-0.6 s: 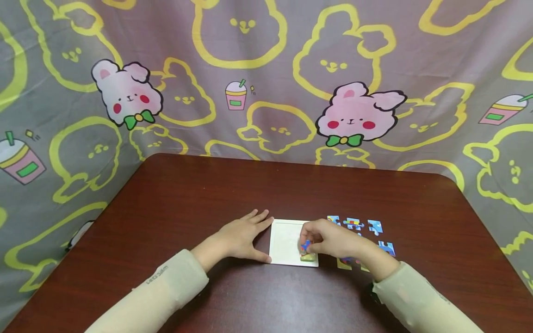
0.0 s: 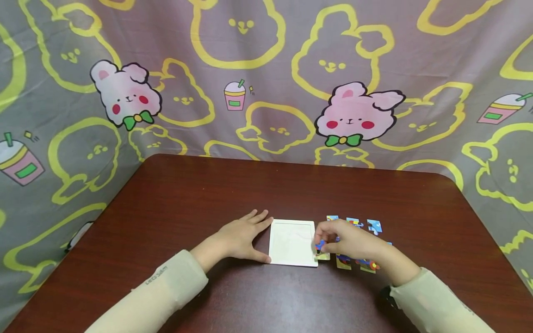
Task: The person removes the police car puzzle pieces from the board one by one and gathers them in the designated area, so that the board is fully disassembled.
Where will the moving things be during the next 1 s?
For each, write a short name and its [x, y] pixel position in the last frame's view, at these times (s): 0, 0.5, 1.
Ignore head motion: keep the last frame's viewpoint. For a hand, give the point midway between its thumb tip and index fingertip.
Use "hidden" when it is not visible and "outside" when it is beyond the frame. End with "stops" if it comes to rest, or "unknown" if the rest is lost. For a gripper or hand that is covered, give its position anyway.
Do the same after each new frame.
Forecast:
blue and yellow puzzle piece: [322, 251] [347, 252] [370, 250]
right hand: [319, 249] [344, 250] [366, 246]

